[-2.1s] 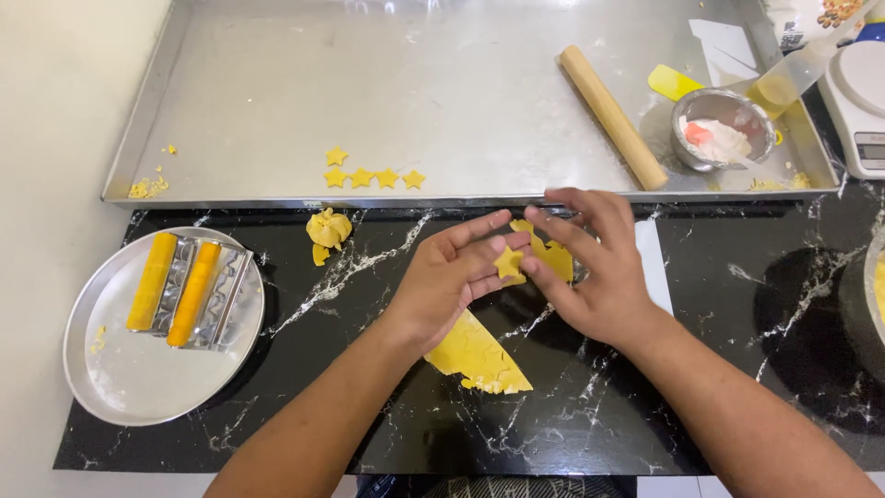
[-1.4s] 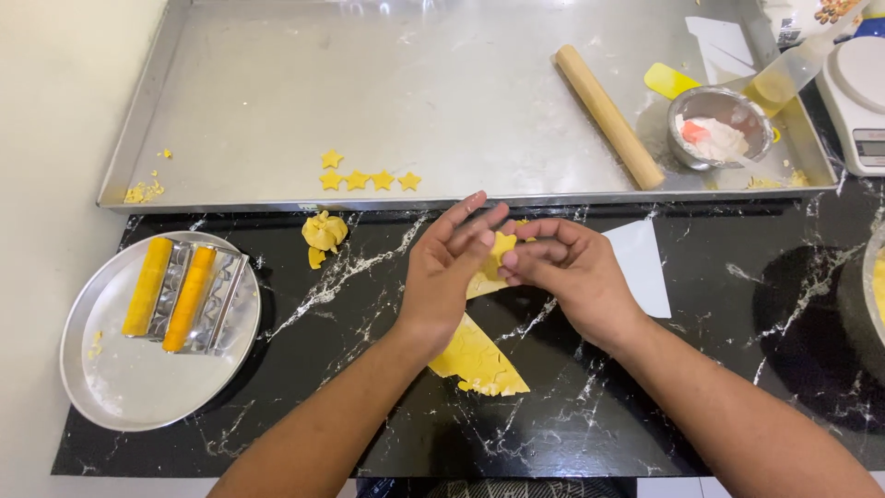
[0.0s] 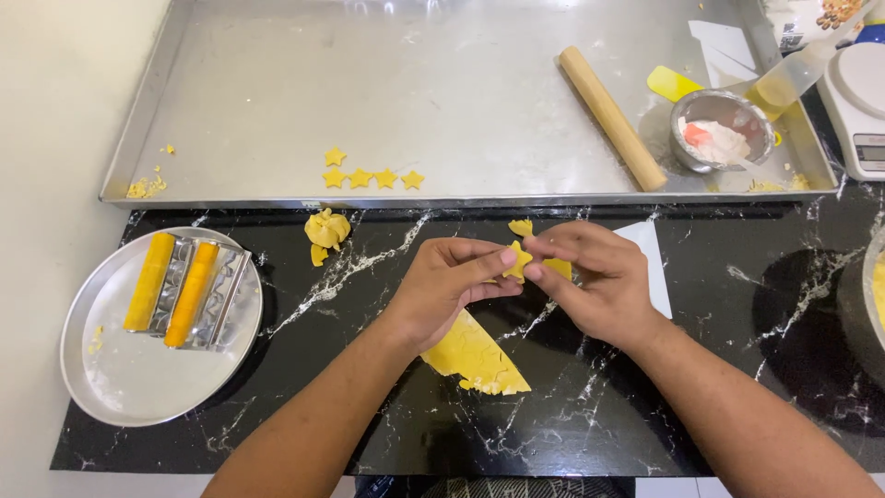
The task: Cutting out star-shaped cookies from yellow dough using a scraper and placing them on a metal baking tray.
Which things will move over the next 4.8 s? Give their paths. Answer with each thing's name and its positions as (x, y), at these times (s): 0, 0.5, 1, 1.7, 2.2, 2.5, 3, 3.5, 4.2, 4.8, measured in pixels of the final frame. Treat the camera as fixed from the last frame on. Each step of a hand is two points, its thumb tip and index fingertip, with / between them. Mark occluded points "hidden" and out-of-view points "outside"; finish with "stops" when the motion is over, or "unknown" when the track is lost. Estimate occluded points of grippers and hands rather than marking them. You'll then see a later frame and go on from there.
yellow dough star: (516, 261) (517, 244) (521, 247) (518, 268) (470, 221) (363, 163) (367, 167) (372, 164) (369, 165) (365, 162)
left hand: (503, 255)/(518, 256) (494, 245)/(504, 229) (506, 268)/(507, 247) (506, 275)/(507, 224) (460, 218)/(464, 198) (358, 157)/(363, 135) (356, 159)/(367, 136) (368, 165)/(374, 156) (366, 166)/(367, 160) (500, 293)/(481, 259)
right hand: (533, 273)/(529, 240) (535, 257)/(524, 253) (541, 254)/(526, 253) (537, 268)/(526, 267) (523, 268)/(513, 237) (518, 266)/(510, 247) (524, 269)/(518, 256) (527, 267)/(521, 254) (530, 264)/(523, 251) (549, 291)/(550, 244)

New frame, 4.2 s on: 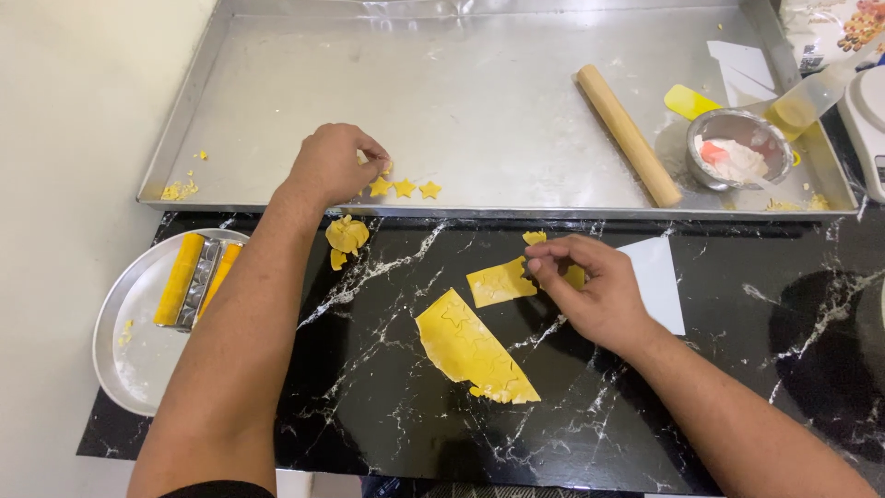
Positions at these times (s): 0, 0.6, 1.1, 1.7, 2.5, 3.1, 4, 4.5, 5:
jagged yellow dough scrap: (536, 241) (553, 266) (546, 246) (496, 223) hidden hidden hidden hidden hidden
lump of yellow dough: (347, 235) (347, 235) (347, 235) (347, 235) (358, 228) (355, 228) (377, 238) stops
left hand: (383, 168)/(384, 163) (508, 293)/(490, 260) (543, 271)/(540, 222) (508, 231)/(502, 199) (364, 235)/(355, 208) (387, 247)/(376, 226) (395, 216)/(380, 240) (379, 245)/(375, 231) (387, 221)/(375, 239)
right hand: (537, 266)/(532, 253) (556, 294)/(559, 247) (549, 262)/(545, 240) (521, 283)/(546, 202) (541, 272)/(551, 204) (537, 276)/(545, 205) (538, 275)/(547, 206) (545, 276)/(550, 207) (542, 270)/(544, 212)

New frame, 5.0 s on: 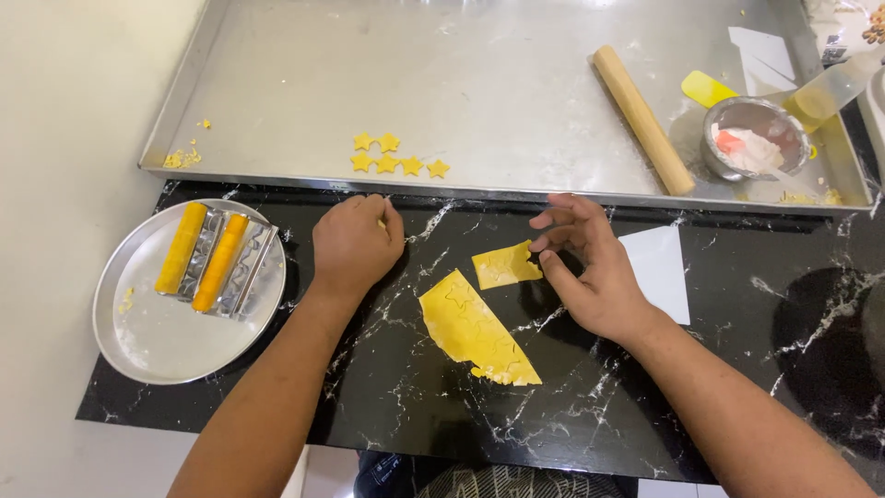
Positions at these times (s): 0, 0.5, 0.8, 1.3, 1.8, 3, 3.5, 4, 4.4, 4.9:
lump of yellow dough: (379, 224) (482, 228) (563, 231) hidden hidden (514, 237) (477, 211) (403, 222) (358, 229) (358, 229)
white plastic dough scraper: (657, 273) (657, 273) (657, 273) (657, 273) (657, 273) (657, 273) (657, 273) (657, 273) (656, 271) (661, 254)
left hand: (391, 205)/(379, 223) (588, 236)/(576, 218) (572, 244)/(557, 182) (580, 256)/(562, 201) (585, 257)/(560, 258) (564, 229)/(548, 199) (501, 168)/(498, 217) (401, 223)/(385, 210) (488, 254)/(472, 238) (495, 295)/(484, 258)
right hand: (549, 259)/(553, 199) (585, 172)/(502, 192) (587, 170)/(545, 197) (617, 187)/(506, 205) (645, 192)/(519, 184) (647, 196)/(539, 181) (652, 175)/(548, 154) (565, 261)/(559, 240) (632, 290)/(639, 228) (535, 297)/(526, 232)

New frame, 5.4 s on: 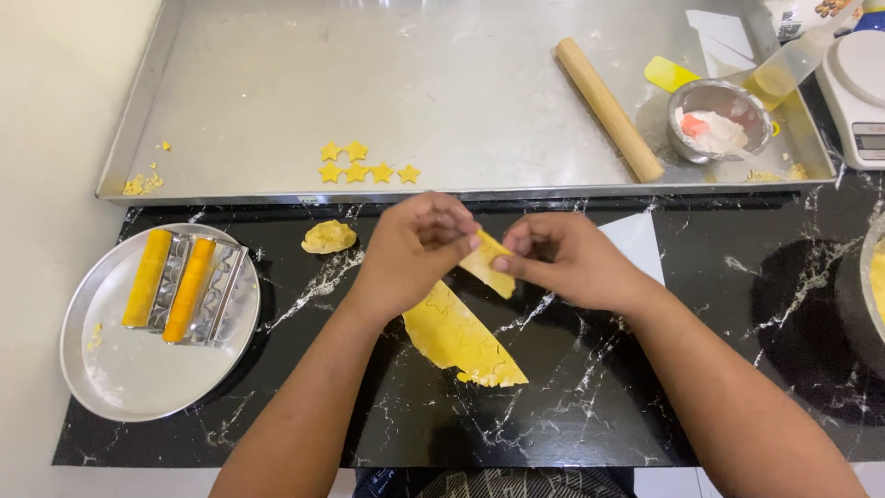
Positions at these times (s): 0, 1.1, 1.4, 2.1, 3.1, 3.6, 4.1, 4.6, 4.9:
white plastic dough scraper: (633, 246) (615, 257) (593, 258) (563, 256) (552, 263) (550, 260) (549, 263) (534, 270) (556, 268)
left hand: (475, 248)/(471, 230) (496, 272)/(488, 234) (497, 272)/(490, 235) (497, 280)/(492, 242) stops
right hand: (500, 266)/(505, 260) (603, 284)/(641, 221) (599, 298)/(621, 226) (573, 269)/(579, 250) (567, 277)/(559, 250) (560, 277)/(559, 241) (555, 277)/(560, 256) (561, 288)/(562, 290) (597, 288)/(596, 290)

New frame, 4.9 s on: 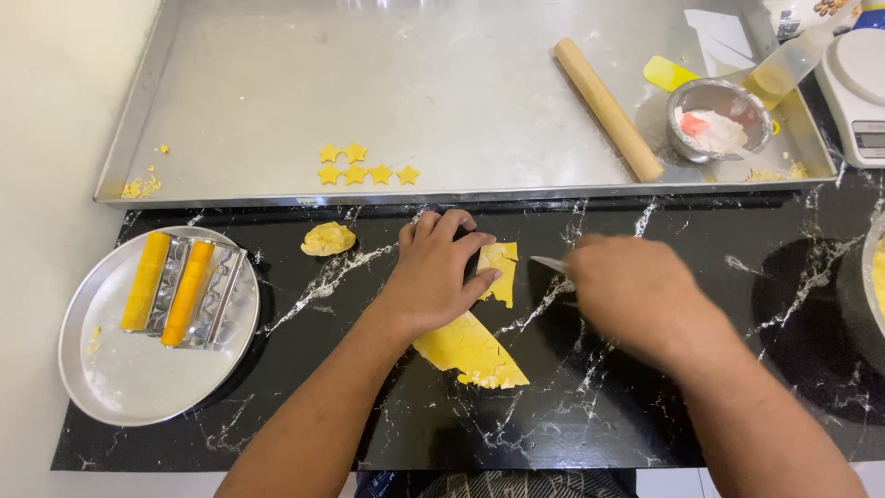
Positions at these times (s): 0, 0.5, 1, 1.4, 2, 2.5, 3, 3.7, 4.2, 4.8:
yellow dough star: hidden hidden hidden hidden hidden hidden hidden (513, 248) (526, 235) (530, 223)
small rectangular yellow dough sheet: (499, 271) (506, 262) (497, 261) (508, 253) (503, 238) (494, 239) (496, 238) (483, 223) (480, 220) (518, 263)
white plastic dough scraper: (550, 263) (662, 236) (673, 235) stops
left hand: (494, 278)/(486, 242) (513, 265)/(511, 245) (503, 243)/(500, 234) (467, 210)/(464, 202) (495, 233)/(503, 238) (480, 213)/(487, 217) (502, 247)/(499, 234) (499, 243)/(493, 213) (497, 247)/(486, 200) (502, 237)/(503, 209)
right hand: (592, 282)/(591, 284) (651, 241)/(688, 201) (488, 271)/(509, 265) (503, 253)/(504, 254) (511, 240)/(503, 233) (519, 235)/(510, 232) (517, 247)/(509, 243) (527, 254)/(525, 248) (528, 240)/(518, 239) (551, 224)/(529, 189)

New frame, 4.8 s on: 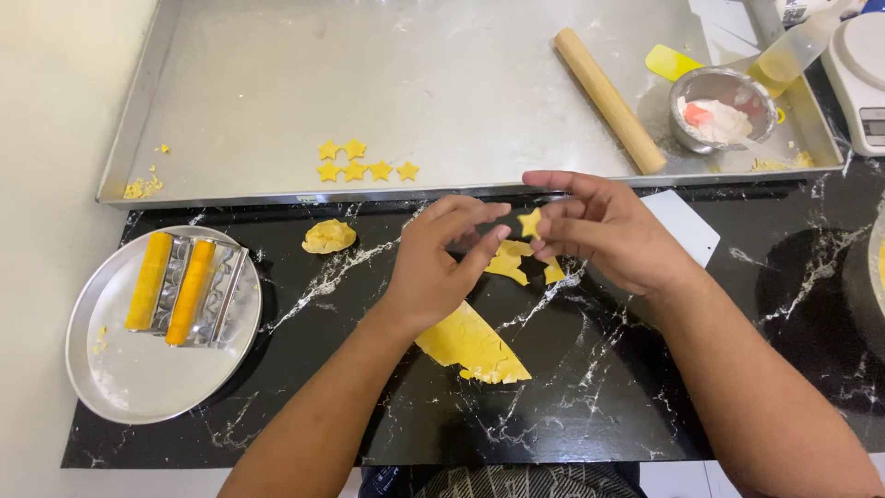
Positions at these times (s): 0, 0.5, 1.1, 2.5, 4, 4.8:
yellow dough star: (530, 223) (513, 242) (380, 141) stops
white plastic dough scraper: (682, 230) (682, 230) (682, 230) (657, 231) (549, 267) (547, 266)
left hand: (502, 237)/(502, 209) (508, 250)/(512, 228) (380, 137)/(376, 131) (519, 282)/(515, 226) (499, 250)/(497, 249) (504, 253)/(498, 249)
right hand: (551, 224)/(529, 188) (533, 254)/(525, 182) (527, 234)/(521, 205) (652, 258)/(682, 201) (558, 278)/(556, 242) (555, 277)/(555, 247)

